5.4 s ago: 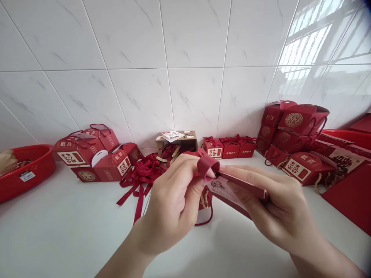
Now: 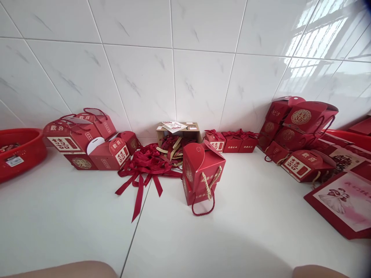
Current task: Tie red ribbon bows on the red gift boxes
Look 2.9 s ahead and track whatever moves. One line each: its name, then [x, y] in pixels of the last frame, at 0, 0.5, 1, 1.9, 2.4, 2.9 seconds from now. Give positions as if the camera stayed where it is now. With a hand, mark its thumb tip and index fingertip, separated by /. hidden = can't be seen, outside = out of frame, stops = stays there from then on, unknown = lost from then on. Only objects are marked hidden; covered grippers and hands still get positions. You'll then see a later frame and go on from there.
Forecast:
red folder with pink wedding picture: [345, 202] [345, 202] [345, 202] hidden hidden outside
red gift box with gold rope handle: [204, 164] [206, 166] [161, 194] [190, 176] stops

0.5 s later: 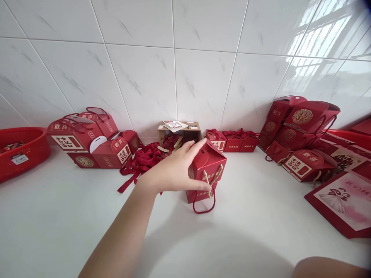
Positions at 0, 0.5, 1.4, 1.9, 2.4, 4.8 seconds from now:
red folder with pink wedding picture: [345, 202] [345, 202] hidden hidden outside hidden
red gift box with gold rope handle: [207, 165] [162, 192] [190, 175] [190, 175] [192, 175] [194, 177]
red gift box with red rope handle: [199, 195] [199, 195] [199, 195] [199, 195] [199, 195] [224, 172]
pinkish-red gift box with gold lettering: [71, 135] [71, 135] [71, 135] [71, 135] [71, 135] [72, 111]
pinkish-red gift box with gold lettering: [101, 124] [101, 124] [101, 124] [101, 124] [101, 124] [97, 95]
left hand: [207, 185]/[203, 140] [164, 200]/[171, 165] [190, 188]/[180, 159] [191, 187]/[180, 159] [191, 189]/[179, 159] [99, 99]/[63, 83]

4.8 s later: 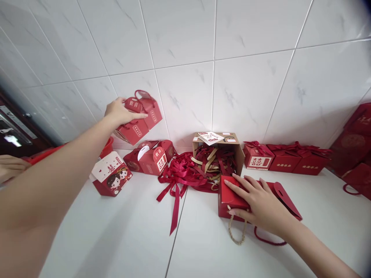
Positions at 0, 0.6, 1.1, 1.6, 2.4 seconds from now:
red gift box with gold rope handle: [234, 197] [277, 218] [282, 222] [260, 208] [263, 206]
red gift box with red rope handle: [279, 202] [342, 233] [340, 237] [301, 213] [301, 207]
pinkish-red gift box with gold lettering: [131, 126] [191, 207] [198, 199] [190, 194] [194, 194]
pinkish-red gift box with gold lettering: [148, 111] [227, 209] [234, 209] [223, 200] [228, 202]
left hand: [149, 115]/[127, 104] [212, 219]/[215, 177] [199, 209]/[186, 160] [196, 206]/[190, 190] [164, 192]/[163, 174]
right hand: [230, 209]/[225, 182] [273, 233]/[259, 196] [324, 254]/[310, 188] [289, 220]/[297, 183] [302, 224]/[308, 207]

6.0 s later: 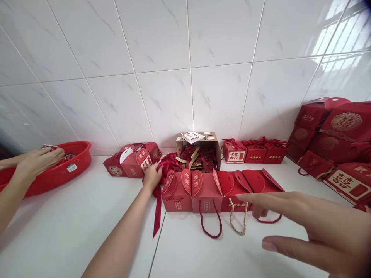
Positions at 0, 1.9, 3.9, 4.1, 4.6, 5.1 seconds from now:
pinkish-red gift box with gold lettering: [177, 192] [177, 192] [175, 212] [174, 226] [171, 228] [171, 228]
red satin ribbon: [159, 168] [141, 144] [245, 242] [237, 243] [230, 244] [230, 244]
left hand: [164, 165]/[161, 163] [145, 127]/[137, 135] [176, 202]/[181, 192] [179, 215]/[180, 206] [174, 212]/[178, 212] [171, 210]/[175, 211]
right hand: [268, 242]/[244, 203] [273, 215]/[252, 186] [209, 192]/[225, 205] [194, 204]/[211, 218] [186, 204]/[197, 217] [188, 206]/[200, 217]

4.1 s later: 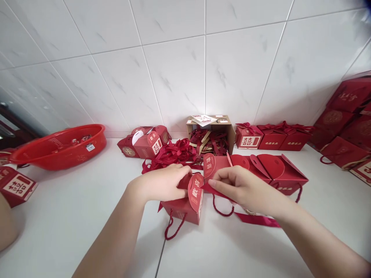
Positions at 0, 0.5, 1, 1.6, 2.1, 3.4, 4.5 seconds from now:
pinkish-red gift box with gold lettering: [185, 200] [184, 201] [183, 202] [183, 202] [182, 202] [195, 206] [197, 216]
red satin ribbon: [255, 219] [245, 219] [245, 219] [244, 220] [243, 221] [223, 197] [214, 229]
left hand: [191, 190]/[191, 183] [187, 188]/[190, 188] [184, 185]/[187, 187] [188, 185]/[189, 189] [189, 184]/[187, 190] [177, 197]/[183, 182] [186, 214]/[189, 195]
right hand: [209, 181]/[226, 195] [199, 181]/[210, 194] [201, 183]/[213, 193] [197, 180]/[205, 193] [195, 184]/[203, 197] [256, 166]/[249, 176] [196, 200]/[198, 211]

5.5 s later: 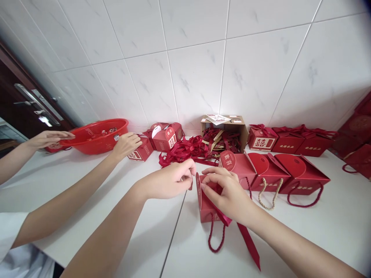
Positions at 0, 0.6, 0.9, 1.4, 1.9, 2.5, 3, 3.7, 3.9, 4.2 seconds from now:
pinkish-red gift box with gold lettering: [212, 202] [217, 212] [227, 227] [233, 225] [231, 220] stops
red satin ribbon: [227, 219] [225, 226] [236, 242] [232, 225] [248, 212] [249, 216] [247, 219] [235, 211] [235, 210] [237, 206]
left hand: [194, 179]/[192, 180] [206, 179]/[199, 191] [218, 191]/[206, 203] [194, 197]/[187, 207] [217, 201]/[209, 201] [213, 206]/[193, 210] [210, 201]/[192, 208] [204, 217]/[209, 212] [191, 185]/[198, 173] [182, 171]/[187, 168]
right hand: [203, 186]/[202, 192] [207, 190]/[206, 198] [215, 200]/[216, 211] [233, 201]/[227, 190] [247, 215]/[254, 223] [264, 225]/[274, 229] [269, 221]/[275, 227] [261, 224]/[247, 213] [279, 212]/[277, 204] [306, 190]/[301, 189]

